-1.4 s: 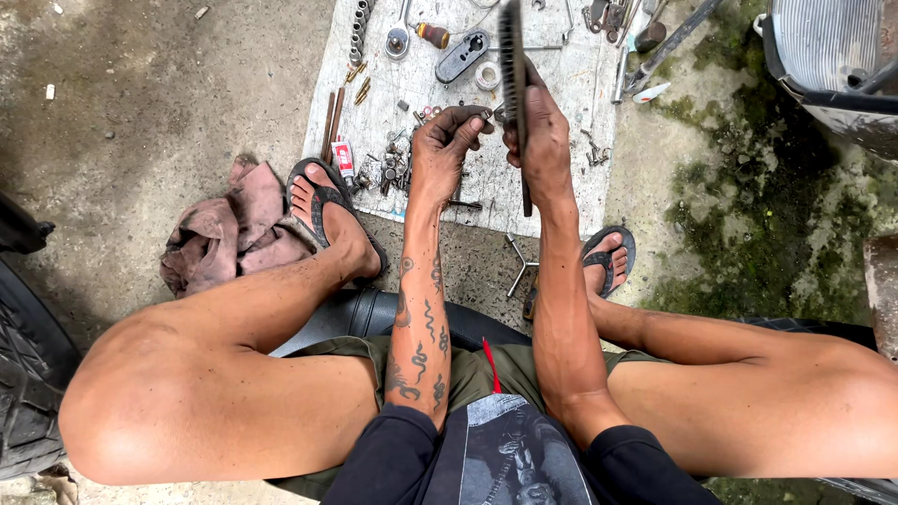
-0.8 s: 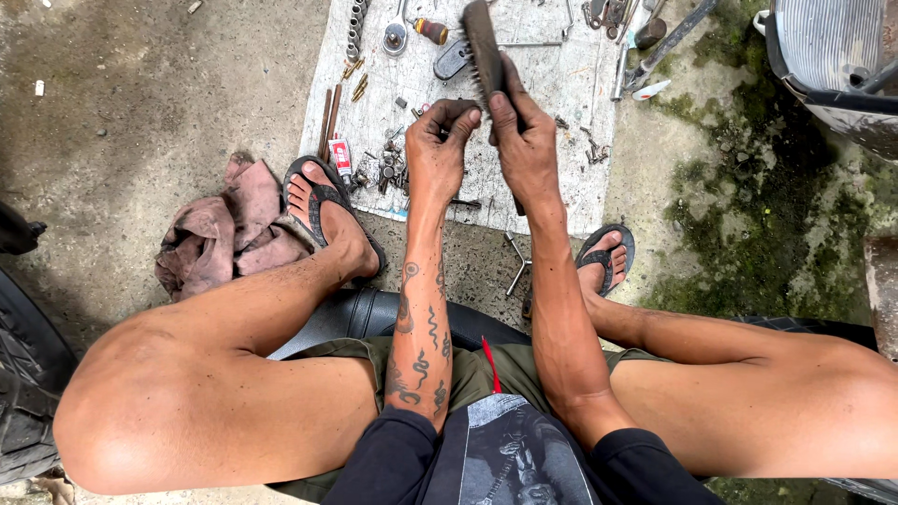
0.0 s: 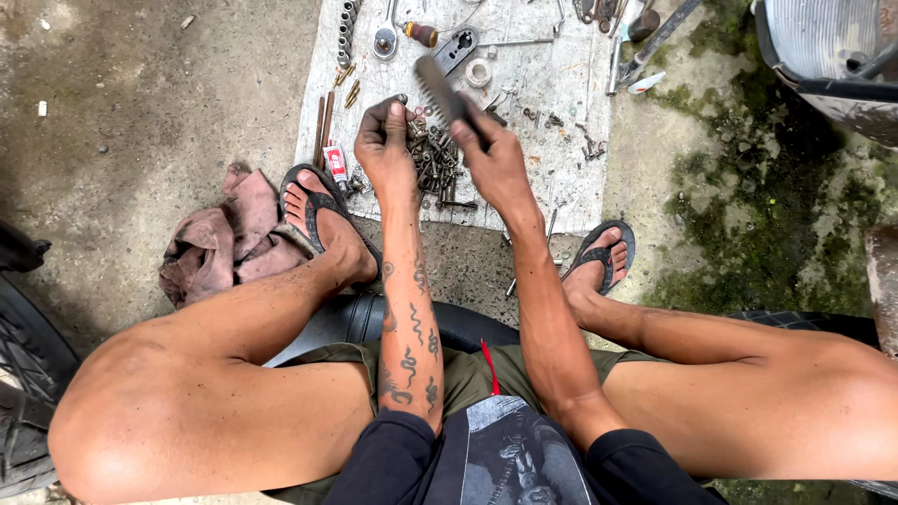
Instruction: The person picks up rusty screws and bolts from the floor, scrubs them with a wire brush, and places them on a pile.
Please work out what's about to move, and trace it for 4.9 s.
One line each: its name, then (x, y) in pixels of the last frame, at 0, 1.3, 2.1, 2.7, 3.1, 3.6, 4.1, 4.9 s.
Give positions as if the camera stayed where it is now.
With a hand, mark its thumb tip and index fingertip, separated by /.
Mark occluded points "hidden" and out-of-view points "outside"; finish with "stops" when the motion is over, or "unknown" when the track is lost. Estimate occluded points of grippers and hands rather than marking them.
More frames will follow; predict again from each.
wire brush: (463, 119) (512, 116) (460, 108) (498, 94) (483, 89) (477, 92) (591, 164) (596, 149)
small rusty bolt: (401, 100) (470, 117) (411, 103) (453, 103) (461, 111) (453, 105) (413, 167) hidden
left hand: (396, 105)/(399, 105) (470, 116)/(471, 107) (416, 111)/(409, 106) (454, 112)/(455, 98) (460, 116)/(457, 107) (452, 111)/(449, 109) (419, 167)/(417, 164) (468, 170)/(463, 167)
right hand: (455, 130)/(462, 97) (477, 122)/(478, 115) (461, 122)/(476, 77) (501, 96)/(512, 54) (480, 103)/(499, 57) (475, 113)/(486, 64) (571, 152)/(580, 161) (589, 159)/(603, 148)

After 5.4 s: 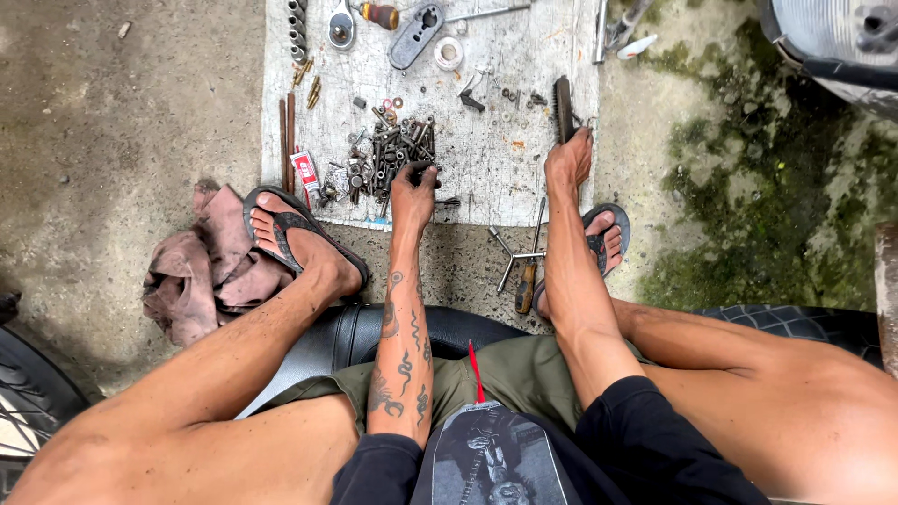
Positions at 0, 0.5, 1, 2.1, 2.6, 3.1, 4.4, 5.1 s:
wire brush: (565, 135) (475, 125) (445, 137) (456, 121) (458, 116) (417, 117) (458, 131) (429, 117)
handful of rusty screws: (425, 168) (440, 126) (405, 126) (417, 145) (411, 131) (396, 125) (417, 133) (407, 131)
left hand: (434, 170)/(433, 166) (439, 138)/(437, 120) (412, 132)/(405, 120) (417, 162)/(418, 163) (413, 135)/(410, 125) (399, 134)/(391, 129) (414, 143)/(413, 129) (405, 143)/(402, 138)
right hand: (564, 145)/(576, 136) (440, 126)/(455, 119) (418, 129)/(427, 121) (418, 134)/(428, 127) (472, 103)/(442, 98) (406, 128)/(425, 82) (421, 126)/(440, 147) (419, 130)/(427, 91)

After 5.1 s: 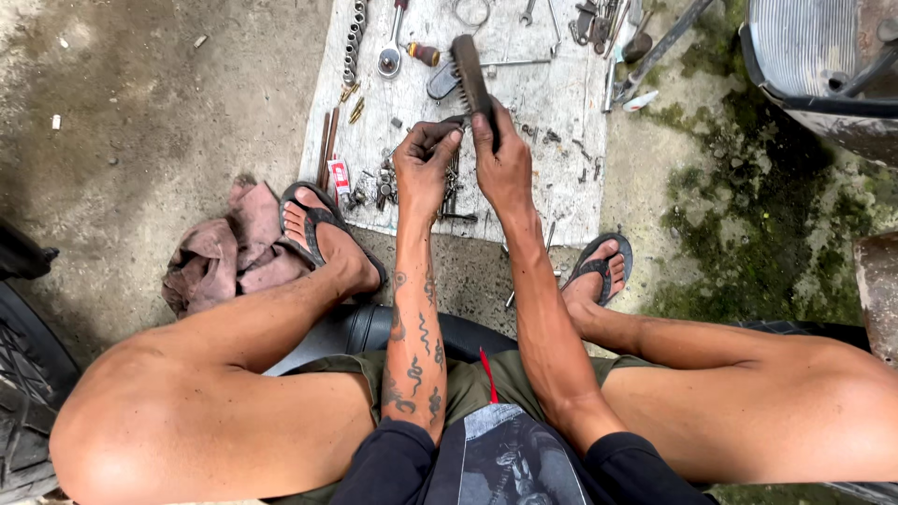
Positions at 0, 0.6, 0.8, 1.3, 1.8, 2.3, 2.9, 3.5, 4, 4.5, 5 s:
wire brush: (483, 115) (474, 119) (490, 120) (499, 134) (500, 130) (466, 120) (497, 139) (500, 137) (476, 115) (472, 115) (497, 139)
left hand: (459, 135)/(456, 131) (458, 136)/(453, 133) (459, 136)/(455, 129) (478, 146)/(471, 120) (479, 135)/(473, 118) (453, 136)/(446, 130) (465, 133)/(452, 115) (474, 139)/(466, 118) (450, 134)/(444, 127) (449, 136)/(443, 130) (465, 135)/(451, 118)
right hand: (476, 121)/(481, 96) (469, 125)/(470, 99) (484, 113)/(482, 115) (474, 132)/(467, 147) (474, 126)/(466, 143) (463, 129)/(470, 97) (472, 120)/(469, 144) (470, 137)/(468, 146) (483, 122)/(480, 85) (467, 121)/(482, 84) (470, 124)/(465, 143)

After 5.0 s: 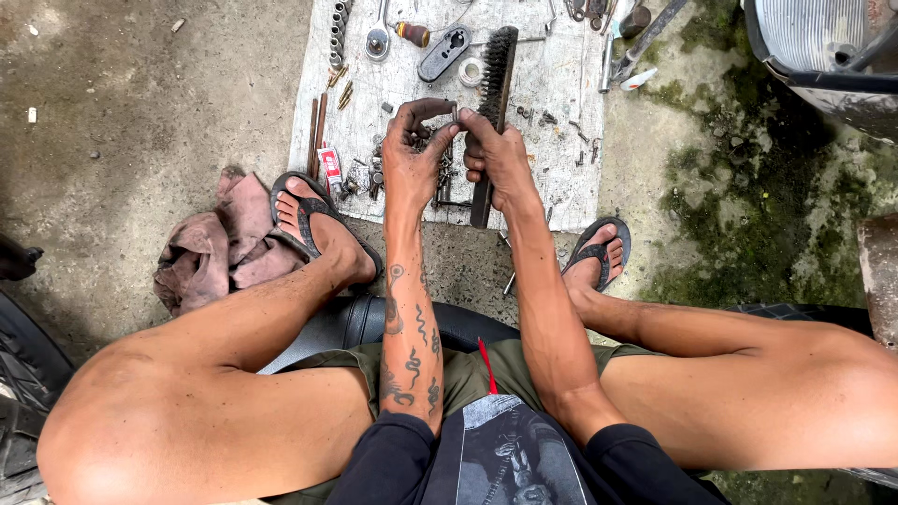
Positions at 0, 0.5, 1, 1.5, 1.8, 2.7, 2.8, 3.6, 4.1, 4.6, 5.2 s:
wire brush: (492, 123) (495, 125) (492, 108) (473, 102) (472, 103) (496, 122) (494, 118) (462, 102) (496, 121) (491, 107) (499, 155)
handful of rusty screws: (456, 116) (465, 122) (451, 106) (446, 111) (447, 110) (465, 115) (463, 110) (446, 114) (454, 127) (442, 108) (442, 150)
left hand: (459, 121)/(443, 103) (469, 129)/(462, 107) (450, 115)/(443, 110) (445, 125)/(437, 117) (445, 124)/(439, 118) (470, 127)/(457, 101) (465, 114)/(457, 105) (445, 121)/(440, 118) (472, 128)/(462, 113) (447, 116)/(439, 110) (454, 153)/(444, 151)
right hand: (464, 109)/(459, 129) (466, 119)/(464, 135) (512, 83)/(463, 89) (464, 107)/(483, 70) (466, 109)/(474, 73) (466, 119)/(470, 130) (468, 105)/(467, 125) (459, 112)/(463, 77) (461, 118)/(464, 134) (502, 90)/(468, 122) (475, 144)/(481, 152)

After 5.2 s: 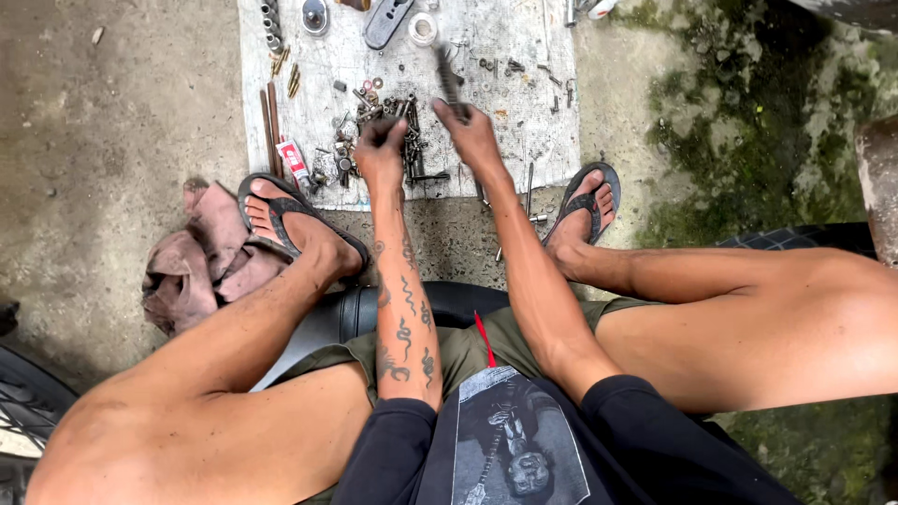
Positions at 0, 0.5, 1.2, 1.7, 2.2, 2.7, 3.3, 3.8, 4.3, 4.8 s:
wire brush: (460, 115) (566, 104) (521, 72) (432, 87) (430, 85) (404, 84) (409, 79) (435, 93) (434, 89) (427, 83)
small rusty bolts: hidden hidden (434, 110) (400, 100) (381, 97) (384, 98) (392, 100) (377, 99) (391, 97) (388, 88)
left hand: (410, 122)/(400, 121) (388, 148)/(382, 146) (440, 114)/(437, 104) (393, 97)/(398, 91) (379, 95)/(381, 99) (382, 101)/(377, 105) (391, 104)/(384, 107) (374, 100)/(372, 102) (379, 93)/(385, 102) (385, 89)/(379, 92)
right hand: (431, 109)/(441, 115) (557, 105)/(578, 95) (498, 60)/(508, 62) (401, 94)/(409, 89) (413, 68)/(412, 69) (405, 88)/(407, 53) (406, 84)/(413, 51) (432, 71)/(414, 80) (393, 98)/(396, 82) (439, 65)/(433, 38)

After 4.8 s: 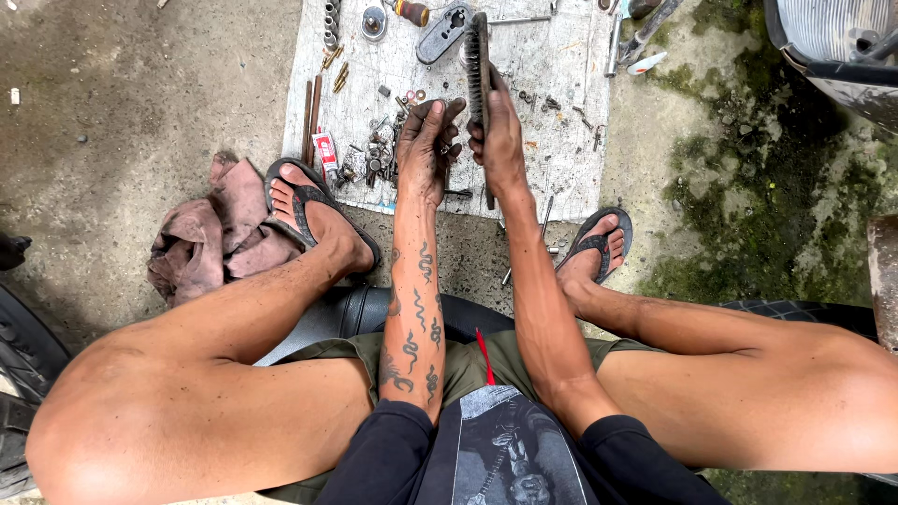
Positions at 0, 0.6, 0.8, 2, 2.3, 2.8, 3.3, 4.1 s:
wire brush: (483, 107) (459, 99) (467, 95) (494, 114) (460, 100) (460, 103) (481, 114) (445, 101)
right hand: (500, 94)/(494, 68) (453, 106)/(469, 70) (462, 102)/(483, 66) (461, 119)/(464, 104) (460, 106)/(465, 70) (453, 106)/(462, 75) (451, 119)/(457, 109) (439, 109)/(454, 68)

